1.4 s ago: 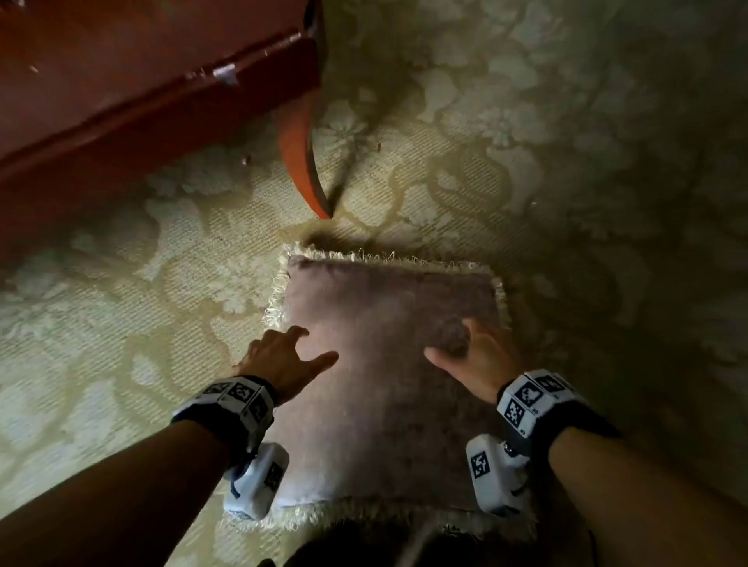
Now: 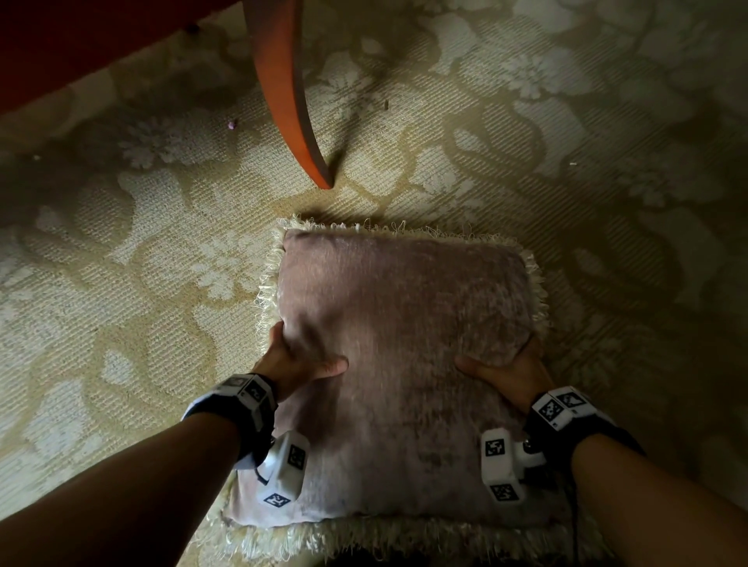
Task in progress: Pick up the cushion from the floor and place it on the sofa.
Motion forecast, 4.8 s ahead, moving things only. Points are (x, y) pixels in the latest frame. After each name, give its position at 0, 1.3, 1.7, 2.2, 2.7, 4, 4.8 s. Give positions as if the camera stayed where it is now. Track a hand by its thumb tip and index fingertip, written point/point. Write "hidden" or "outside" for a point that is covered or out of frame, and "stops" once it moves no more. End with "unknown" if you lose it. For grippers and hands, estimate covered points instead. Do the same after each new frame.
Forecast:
mauve velvet fringed cushion: (400, 376) hidden hidden hidden hidden hidden outside

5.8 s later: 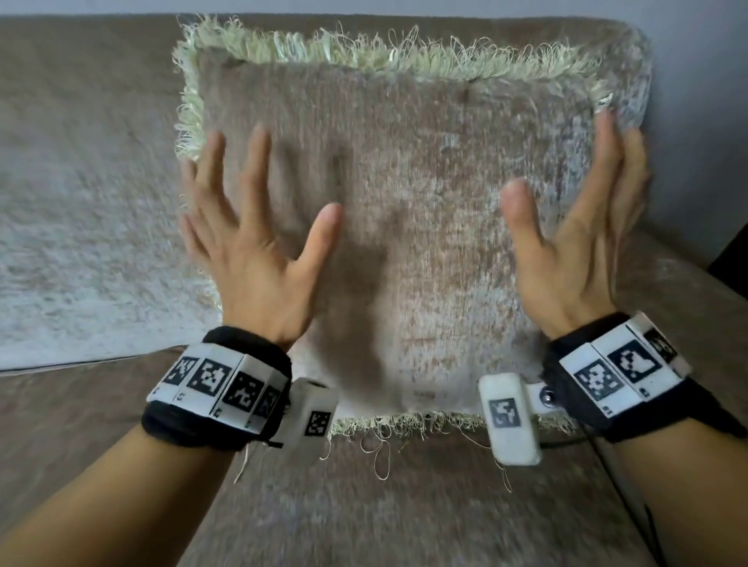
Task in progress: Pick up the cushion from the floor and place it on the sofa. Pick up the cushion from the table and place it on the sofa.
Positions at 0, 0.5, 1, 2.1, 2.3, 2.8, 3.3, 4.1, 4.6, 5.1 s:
mauve velvet fringed cushion: (409, 243) (396, 230) (398, 239) (395, 247) (397, 244) (409, 239) (409, 239) hidden hidden hidden
left hand: (331, 206)/(260, 136) (362, 165)/(306, 97) (340, 244)/(279, 179) (316, 316)/(264, 273) (302, 310)/(256, 267) (258, 309)/(249, 282) unknown
right hand: (521, 181)/(607, 120) (469, 167)/(545, 98) (502, 229)/(580, 172) (482, 316)/(545, 283) (497, 310)/(557, 281) (505, 301)/(548, 265) unknown

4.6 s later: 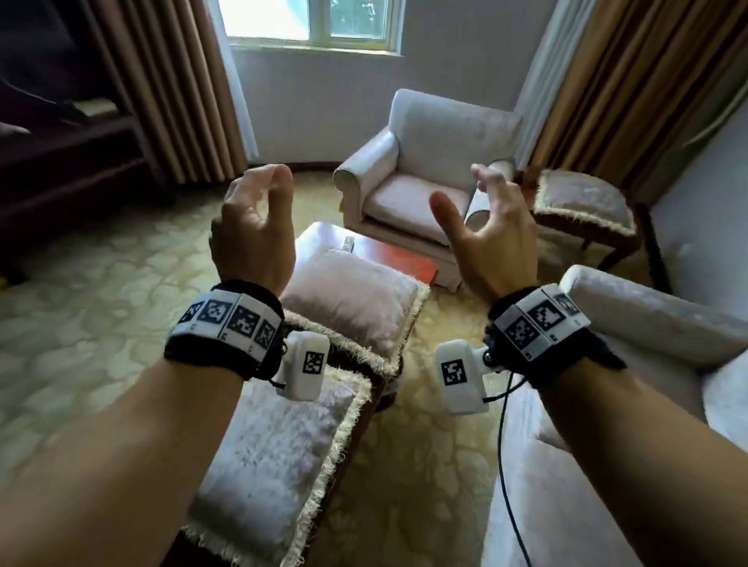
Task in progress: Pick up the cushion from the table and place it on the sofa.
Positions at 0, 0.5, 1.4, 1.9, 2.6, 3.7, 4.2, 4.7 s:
mauve velvet fringed cushion: (267, 458) (267, 458) (267, 458) (266, 450) (260, 420) (448, 228) (744, 292) outside
left hand: (275, 168)/(284, 173) (155, 233)/(160, 239) (212, 448)/(201, 465) (232, 463)/(196, 520) (211, 425)/(180, 457) (422, 213)/(388, 212) (706, 248)/(668, 234) outside
right hand: (440, 193)/(470, 168) (275, 212)/(292, 193) (264, 376)/(272, 360) (273, 389)/(289, 359) (265, 362)/(276, 342) (526, 202)/(550, 193) outside outside

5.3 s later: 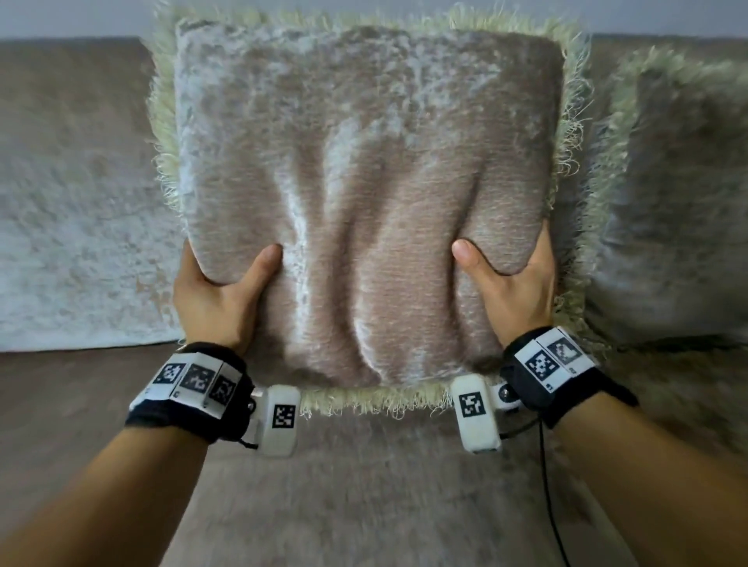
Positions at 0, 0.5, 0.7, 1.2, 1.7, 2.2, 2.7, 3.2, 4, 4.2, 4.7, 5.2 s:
mauve velvet fringed cushion: (368, 213) (376, 197) (375, 192) (379, 217) (381, 224) stops
left hand: (272, 246)/(230, 228) (296, 227)/(259, 209) (298, 226)/(263, 209) (297, 255)/(275, 246) (289, 245)/(231, 228) (363, 192)/(331, 142) (371, 160)/(339, 111) (354, 211)/(314, 165) (330, 287)/(290, 252) (327, 282)/(290, 248) (325, 267)/(292, 239) (358, 201)/(314, 168)
right hand: (459, 240)/(517, 205) (452, 228)/(499, 200) (450, 226)/(504, 201) (447, 256)/(505, 229) (483, 232)/(535, 211) (405, 186)/(452, 132) (401, 156)/(444, 105) (424, 208)/(469, 168) (428, 281)/(473, 252) (428, 277)/(473, 248) (441, 263)/(489, 230) (491, 191)/(525, 145)

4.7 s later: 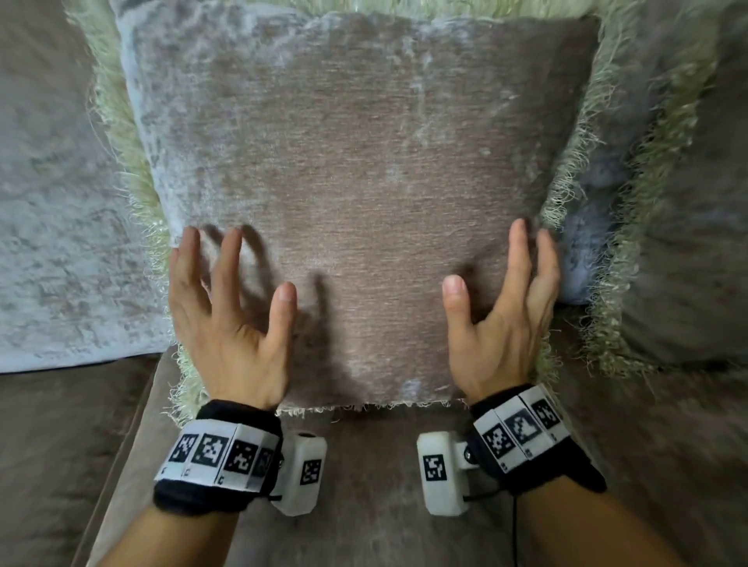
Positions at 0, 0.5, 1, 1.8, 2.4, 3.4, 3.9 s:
left hand: (285, 280)/(238, 237) (307, 161)/(227, 101) unknown
right hand: (456, 274)/(522, 225) (609, 145)/(636, 69) unknown

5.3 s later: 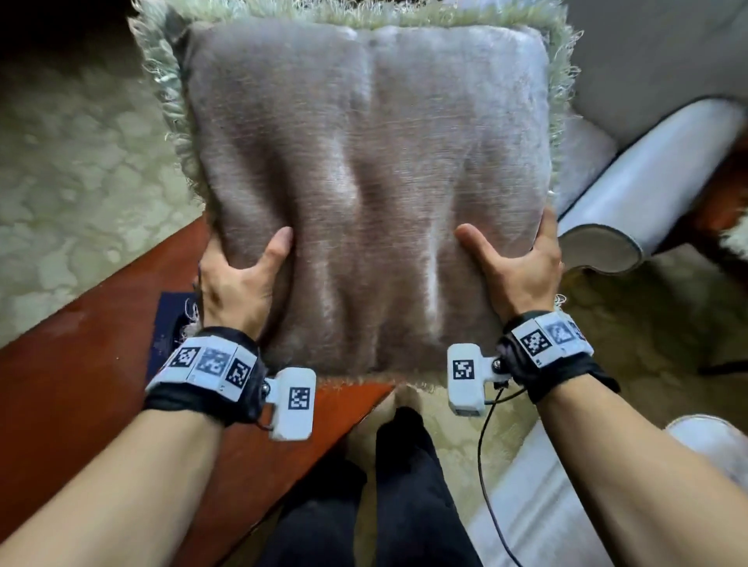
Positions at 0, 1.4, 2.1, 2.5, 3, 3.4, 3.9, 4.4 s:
mauve velvet fringed cushion: (376, 199) outside outside outside outside outside stops
left hand: (285, 230)/(247, 220) outside outside outside outside outside outside outside
right hand: (465, 224)/(527, 195) outside outside outside outside outside outside outside

